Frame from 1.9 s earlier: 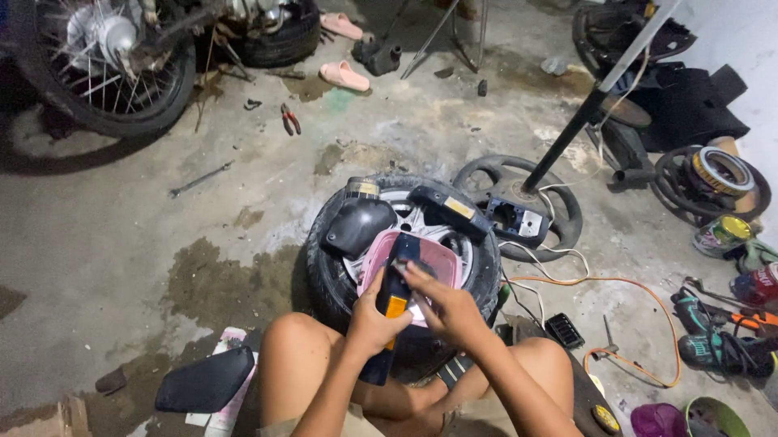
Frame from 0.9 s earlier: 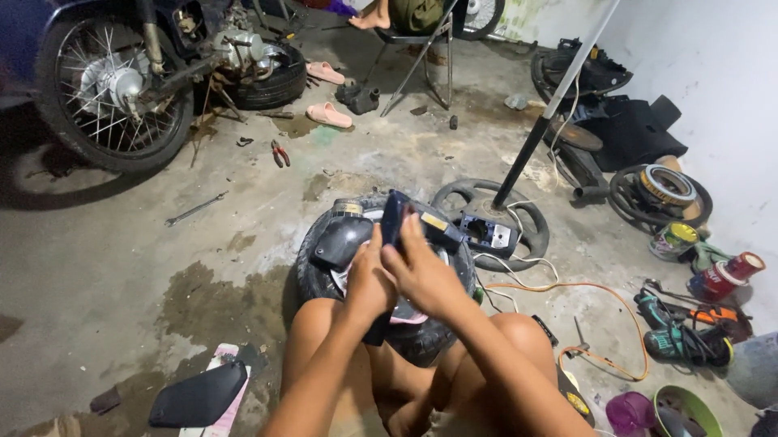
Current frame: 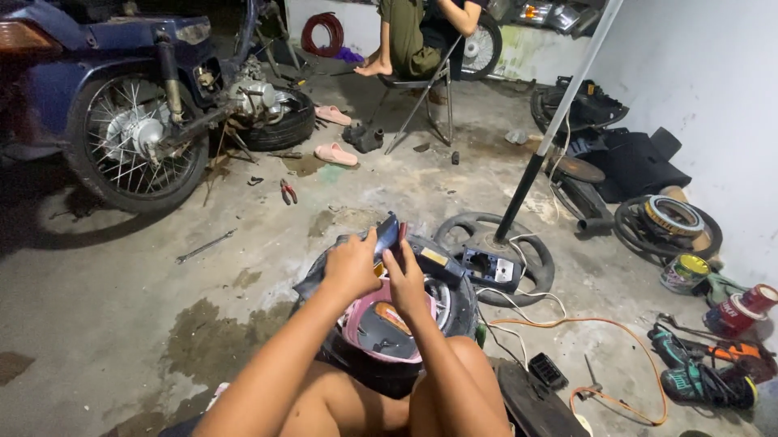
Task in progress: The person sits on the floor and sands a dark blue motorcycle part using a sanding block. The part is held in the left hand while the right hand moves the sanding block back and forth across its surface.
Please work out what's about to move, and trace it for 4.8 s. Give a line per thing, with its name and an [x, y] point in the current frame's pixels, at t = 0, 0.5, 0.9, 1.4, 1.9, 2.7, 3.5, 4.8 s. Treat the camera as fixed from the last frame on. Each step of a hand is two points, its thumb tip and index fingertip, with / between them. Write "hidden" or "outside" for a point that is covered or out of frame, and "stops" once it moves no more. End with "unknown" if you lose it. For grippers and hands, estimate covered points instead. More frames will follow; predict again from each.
dark blue motorcycle part with orange reflector: [381, 252] [381, 248] [380, 253] [371, 257] [378, 268] [368, 258] [378, 264] [375, 272]
reddish-grey sanding block: [402, 235] [400, 237] [399, 241] [390, 247] [387, 229] [383, 224] [391, 218] [384, 225]
left hand: [378, 281]/[372, 229] [375, 271]/[369, 225] [376, 286]/[369, 241] [369, 281]/[360, 251] [388, 283]/[367, 244] [375, 269]/[365, 230] [394, 278]/[377, 238] [387, 281]/[373, 249]
right hand: [387, 249]/[403, 238] [380, 243]/[392, 231] [386, 248]/[393, 241] [375, 262]/[386, 247] [372, 243]/[389, 223] [365, 243]/[383, 215] [383, 231]/[392, 211] [371, 252]/[381, 222]

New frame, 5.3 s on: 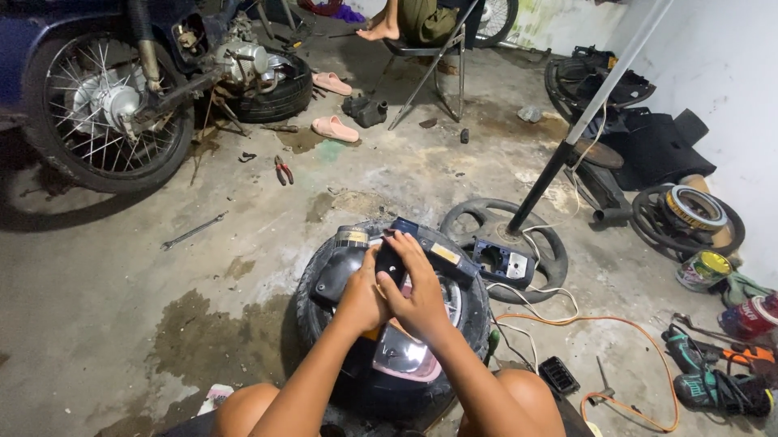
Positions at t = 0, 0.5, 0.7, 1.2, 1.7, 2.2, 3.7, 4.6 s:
dark blue motorcycle part with orange reflector: [384, 277] [388, 284] [382, 284] [383, 288] [383, 291] [380, 288] [376, 292] [381, 296]
reddish-grey sanding block: [391, 239] [411, 233] [393, 249] [398, 249] [396, 250] [392, 253] [388, 251] [395, 247]
left hand: [397, 296]/[383, 250] [404, 302]/[387, 242] [397, 291]/[376, 236] [394, 302]/[382, 243] [394, 301]/[381, 244] [392, 298]/[374, 244] [389, 294]/[376, 248] [391, 312]/[378, 251]
right hand: [378, 278]/[387, 239] [416, 259]/[406, 234] [405, 279]/[389, 254] [408, 278]/[395, 250] [405, 279]/[394, 252] [402, 285]/[387, 252] [375, 293]/[385, 252] [388, 281]/[394, 244]

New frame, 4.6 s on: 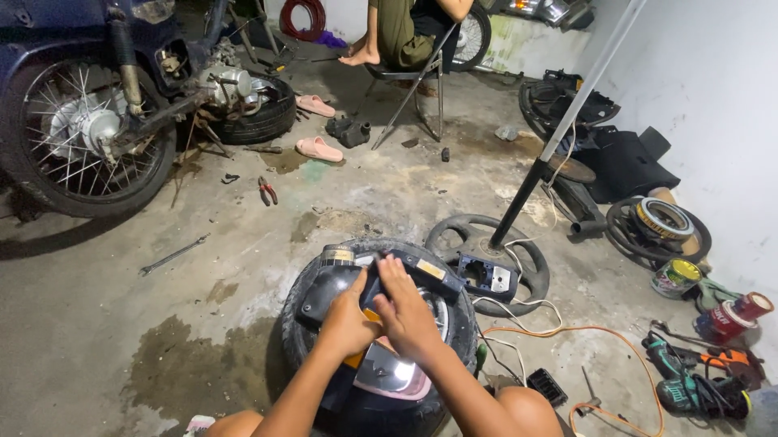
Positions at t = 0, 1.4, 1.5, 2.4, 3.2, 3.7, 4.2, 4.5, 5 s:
reddish-grey sanding block: [381, 263] [384, 258] [382, 261] [416, 254] [382, 264] [382, 264] [375, 268] [377, 270] [388, 271]
right hand: [374, 297]/[379, 260] [381, 290]/[382, 259] [370, 305]/[379, 264] [418, 266]/[413, 241] [397, 293]/[380, 265] [398, 292]/[379, 267] [393, 296]/[374, 275] [378, 304]/[369, 278] [388, 308]/[385, 271]

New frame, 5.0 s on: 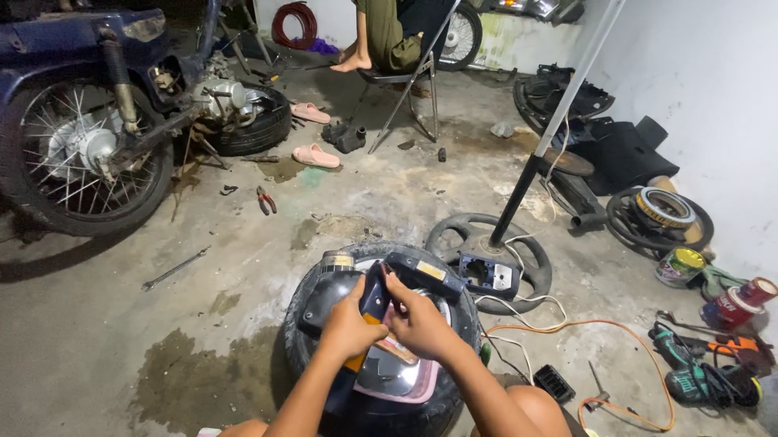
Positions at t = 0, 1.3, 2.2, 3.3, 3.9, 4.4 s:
dark blue motorcycle part with orange reflector: [368, 317] [371, 315] [371, 312] [376, 311] [379, 306] [384, 309]
reddish-grey sanding block: [387, 276] [383, 268] [385, 268] [390, 264] [392, 258] [398, 262]
left hand: [382, 329]/[366, 274] [384, 324]/[362, 273] [383, 329]/[362, 270] [388, 326]/[365, 263] [392, 321]/[368, 263] [399, 321]/[372, 264]
right hand: [388, 312]/[384, 275] [387, 308]/[377, 292] [385, 295]/[380, 287] [396, 289]/[389, 276] [384, 275]/[397, 271] [388, 273]/[399, 273]

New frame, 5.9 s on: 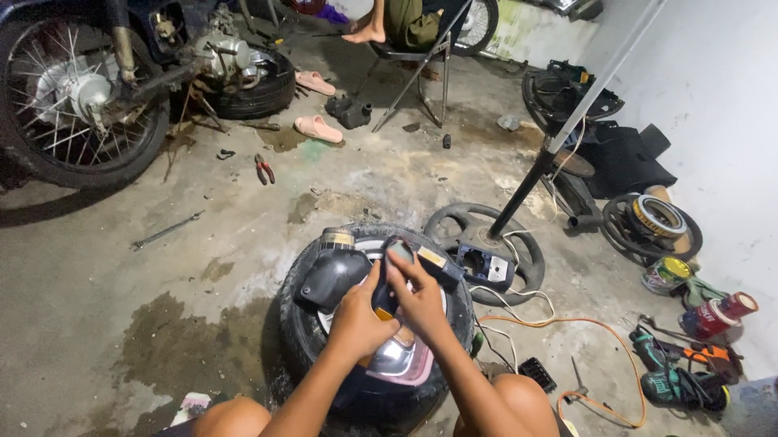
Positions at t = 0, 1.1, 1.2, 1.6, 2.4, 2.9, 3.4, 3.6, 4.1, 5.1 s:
reddish-grey sanding block: [400, 252] [397, 254] [400, 252] [390, 258] [398, 255] [418, 236] [433, 251] [421, 252] [417, 251] [427, 248]
right hand: [390, 273]/[389, 253] [386, 274]/[392, 249] [388, 269]/[392, 245] [381, 280]/[387, 251] [393, 276]/[396, 254] [414, 253]/[416, 238] [462, 250]/[441, 235] [403, 271]/[421, 239] [417, 272]/[411, 257] [423, 263]/[431, 251]

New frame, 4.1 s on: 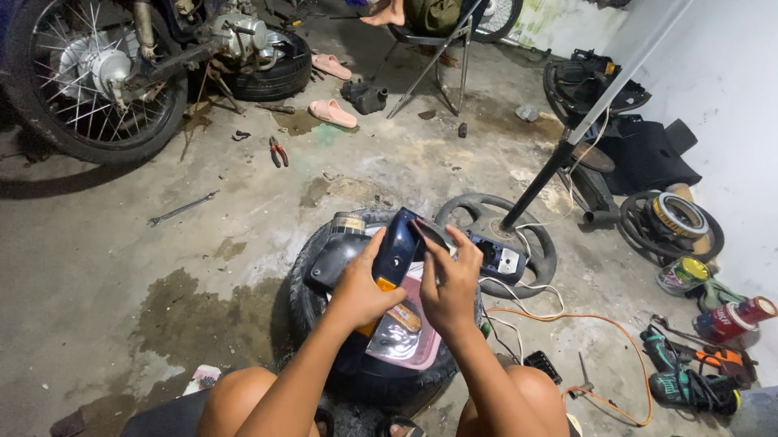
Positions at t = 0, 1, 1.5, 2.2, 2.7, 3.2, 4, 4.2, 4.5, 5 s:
reddish-grey sanding block: [429, 235] [440, 234] [401, 239] [392, 240] [391, 241] [385, 249] [392, 242] [393, 240] [392, 244] [391, 246]
left hand: [406, 297]/[387, 231] [404, 300]/[385, 230] [400, 296]/[379, 231] [401, 295]/[380, 236] [400, 300]/[379, 247] [392, 300]/[370, 240] [399, 305]/[377, 250] [405, 307]/[380, 251] [398, 300]/[375, 251] [402, 301]/[380, 256]
right hand: [429, 256]/[423, 241] [434, 249]/[443, 237] [419, 267]/[404, 244] [410, 269]/[397, 244] [410, 269]/[395, 244] [405, 272]/[388, 256] [411, 268]/[396, 249] [411, 261]/[396, 245] [411, 265]/[395, 248] [410, 271]/[392, 254]

